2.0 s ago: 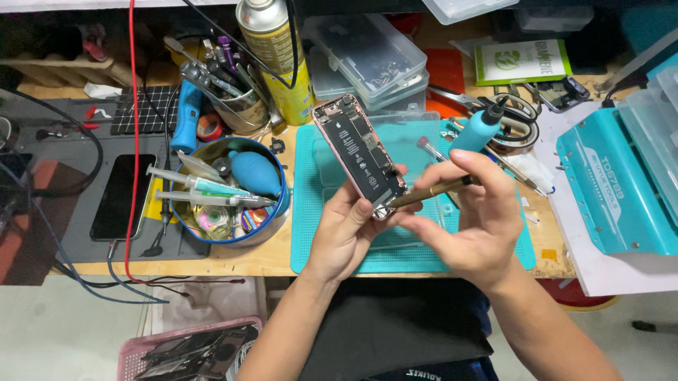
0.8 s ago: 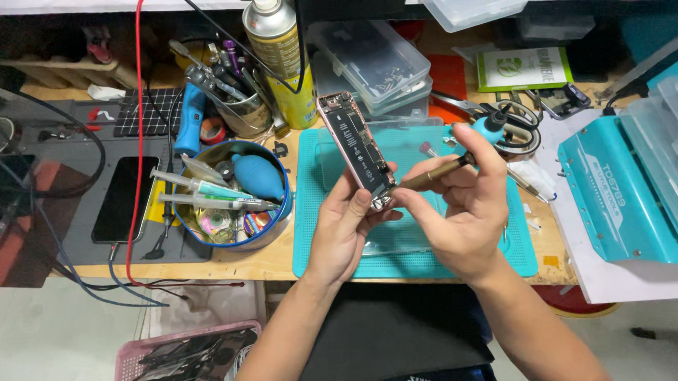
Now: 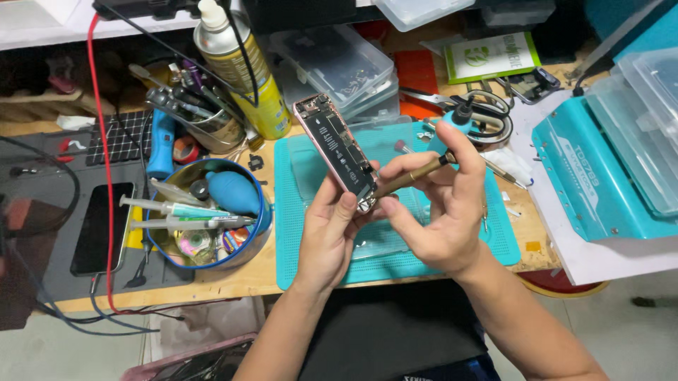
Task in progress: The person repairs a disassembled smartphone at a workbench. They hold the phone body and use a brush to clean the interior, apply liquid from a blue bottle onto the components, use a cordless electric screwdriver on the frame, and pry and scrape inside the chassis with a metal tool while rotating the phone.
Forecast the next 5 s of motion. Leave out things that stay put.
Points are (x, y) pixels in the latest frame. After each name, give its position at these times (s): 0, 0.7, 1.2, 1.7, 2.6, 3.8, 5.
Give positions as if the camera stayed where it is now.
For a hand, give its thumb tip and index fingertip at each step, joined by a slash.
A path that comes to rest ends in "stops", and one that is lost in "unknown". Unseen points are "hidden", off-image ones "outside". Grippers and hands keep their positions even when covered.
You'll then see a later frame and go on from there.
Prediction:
opened rose-gold smartphone body: (336, 150) (350, 147) (371, 145) (331, 152) (340, 166) (329, 175) (327, 177)
brass precision screwdriver: (411, 177) (432, 172) (453, 175) (466, 169) (441, 183) (440, 176) (450, 175)
left hand: (349, 192)/(357, 158) (369, 187)/(369, 151) (393, 187)/(386, 146) (346, 194)/(348, 153) (339, 214)/(365, 169) (344, 229)/(354, 172) (334, 232)/(346, 176)
right hand: (386, 203)/(441, 130) (402, 198)/(460, 132) (423, 200)/(488, 134) (441, 179)/(452, 156) (434, 187)/(415, 188) (442, 173)/(428, 183) (455, 175)/(438, 188)

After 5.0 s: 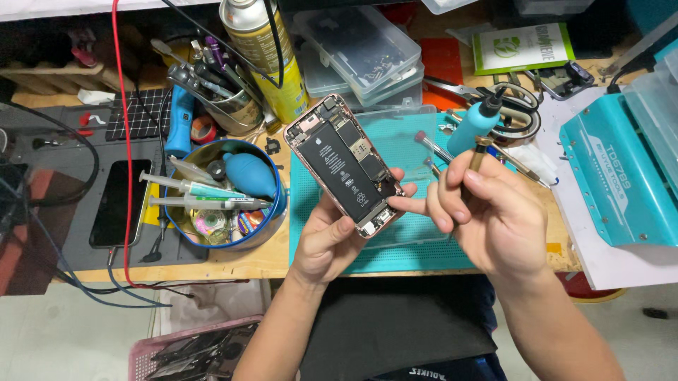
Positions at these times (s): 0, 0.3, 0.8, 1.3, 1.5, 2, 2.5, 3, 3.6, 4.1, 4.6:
opened rose-gold smartphone body: (344, 165) (348, 164) (348, 163) (322, 166) (325, 170) (328, 168) (339, 161) (340, 160) (335, 159) (332, 162) (297, 160)
brass precision screwdriver: (472, 169) (472, 167) (479, 178) (443, 222) (432, 232) (422, 229) (410, 191) (414, 178) (413, 183) (430, 182) (430, 169)
left hand: (349, 221)/(364, 165) (343, 216)/(371, 161) (344, 216)/(373, 161) (349, 223)/(355, 156) (348, 233)/(360, 167) (352, 229)/(358, 165) (364, 209)/(354, 153) (363, 199)/(356, 155) (364, 201)/(355, 151) (353, 205)/(352, 154) (304, 197)/(313, 151)
right hand: (478, 170)/(459, 182) (475, 170)/(461, 185) (488, 174)/(461, 188) (422, 231)/(445, 170) (413, 241)/(463, 181) (405, 236)/(436, 194) (389, 226)/(426, 151) (388, 199)/(421, 121) (391, 217)/(424, 140) (415, 207)/(476, 122) (420, 178)/(421, 179)

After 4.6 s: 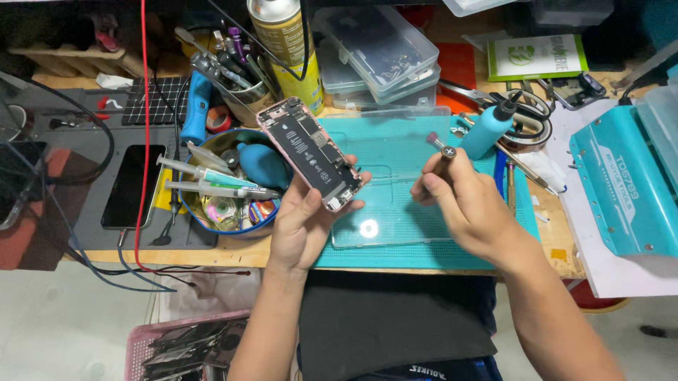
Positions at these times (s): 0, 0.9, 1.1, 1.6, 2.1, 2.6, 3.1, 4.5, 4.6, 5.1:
opened rose-gold smartphone body: (309, 153) (364, 165) (363, 165) (353, 164) (344, 163) (338, 167) (336, 171) (354, 170) (356, 166) (329, 149)
brass precision screwdriver: (440, 169) (424, 182) (426, 179) (424, 180) (417, 187) (403, 204) (395, 220) (447, 210) (451, 207) (490, 186)
small thin metal bracket: hidden hidden hidden hidden (374, 208) (370, 218) (367, 225) (394, 222) (398, 218) (431, 198)
left hand: (315, 190)/(325, 146) (392, 227)/(385, 162) (392, 227)/(384, 165) (378, 226)/(371, 162) (358, 214)/(364, 166) (350, 222)/(364, 168) (347, 230)/(368, 181) (354, 228)/(383, 171) (354, 219)/(379, 172) (348, 202)/(354, 176)
right hand: (430, 178)/(430, 179) (397, 198)/(397, 191) (401, 197)/(403, 194) (395, 195)/(396, 192) (389, 202)/(386, 191) (392, 211)/(382, 202) (395, 226)/(383, 209) (421, 218)/(418, 221) (423, 215)/(426, 217) (450, 200)/(451, 186)

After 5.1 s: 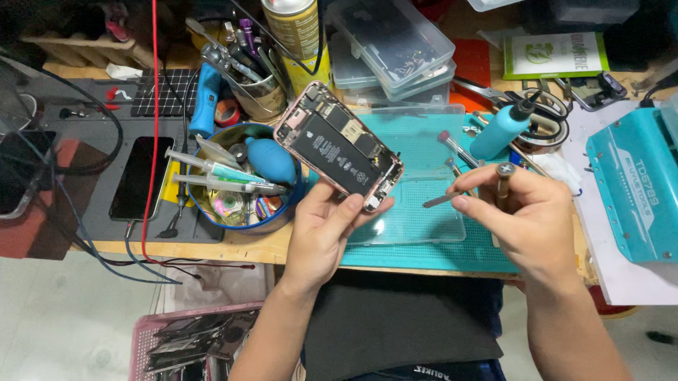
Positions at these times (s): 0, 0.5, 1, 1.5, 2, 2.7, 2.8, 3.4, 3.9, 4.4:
opened rose-gold smartphone body: (338, 146) (329, 160) (335, 160) (330, 155) (319, 154) (323, 158) (327, 159) (359, 171) (362, 173) (360, 167)
brass precision screwdriver: (503, 188) (432, 193) (449, 189) (443, 164) (425, 188) (449, 161) (454, 164) (459, 169) (445, 184) (431, 192)
small thin metal bracket: (441, 199) (426, 212) stops
left hand: (356, 200)/(362, 174) (352, 198)/(352, 179) (360, 202)/(355, 179) (363, 196)/(352, 174) (354, 188)/(342, 169) (354, 192)/(343, 168) (351, 190)/(344, 167) (368, 202)/(372, 188) (352, 199)/(370, 168) (364, 199)/(375, 179)
right hand: (461, 201)/(463, 188) (427, 205)/(422, 193) (420, 190)/(415, 173) (415, 173)/(421, 158) (424, 205)/(424, 192) (441, 171)/(448, 162) (438, 173)/(440, 160) (430, 172)/(430, 162) (421, 201)/(414, 194) (415, 196)/(419, 181)

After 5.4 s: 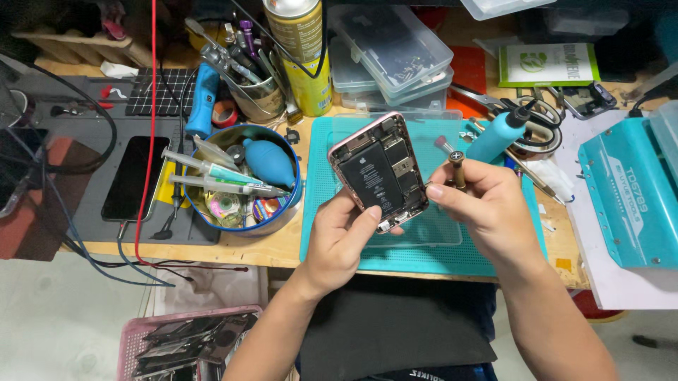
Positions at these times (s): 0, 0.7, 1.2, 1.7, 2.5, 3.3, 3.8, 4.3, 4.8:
opened rose-gold smartphone body: (379, 171) (379, 166) (386, 167) (385, 168) (379, 154) (368, 176) (373, 181) (362, 186) (371, 194)
brass precision screwdriver: (459, 176) (462, 176) (468, 179) (460, 180) (467, 201) stops
blue squeeze bottle with black nozzle: (496, 137) (496, 137) (496, 137) (496, 137) (496, 137) (442, 182) (432, 186) (448, 161) (445, 174)
left hand: (376, 210)/(390, 195) (375, 202)/(390, 181) (380, 197)/(397, 176) (368, 187)/(398, 176) (346, 154)/(393, 136) (379, 213)/(360, 140) (381, 218)/(364, 141) (332, 160)/(386, 170) (343, 164)/(395, 178)
right hand: (434, 192)/(434, 189) (435, 193)/(437, 186) (433, 192)/(437, 183) (427, 188)/(428, 172) (460, 190)/(475, 176) (447, 202)/(439, 162) (449, 207)/(430, 168) (451, 182)/(449, 142) (452, 195)/(446, 157)

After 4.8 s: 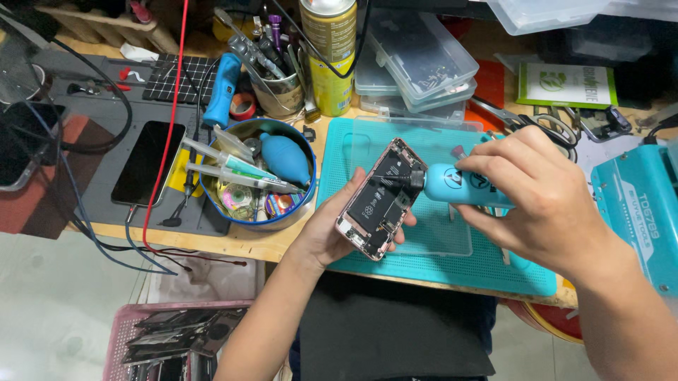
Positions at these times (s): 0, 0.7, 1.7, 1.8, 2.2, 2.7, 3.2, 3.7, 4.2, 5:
blue squeeze bottle with black nozzle: (462, 185) (461, 192) (466, 187) (467, 185) (475, 178) (484, 171) (487, 171) (454, 209) (460, 210) (489, 190)
right hand: (466, 206)/(464, 168) (464, 213)/(461, 176) (470, 208)/(466, 169) (470, 206)/(469, 168) (479, 196)/(480, 160) (489, 192)/(491, 154) (487, 188)/(497, 150) (458, 230)/(456, 191) (466, 230)/(466, 193) (488, 209)/(498, 169)

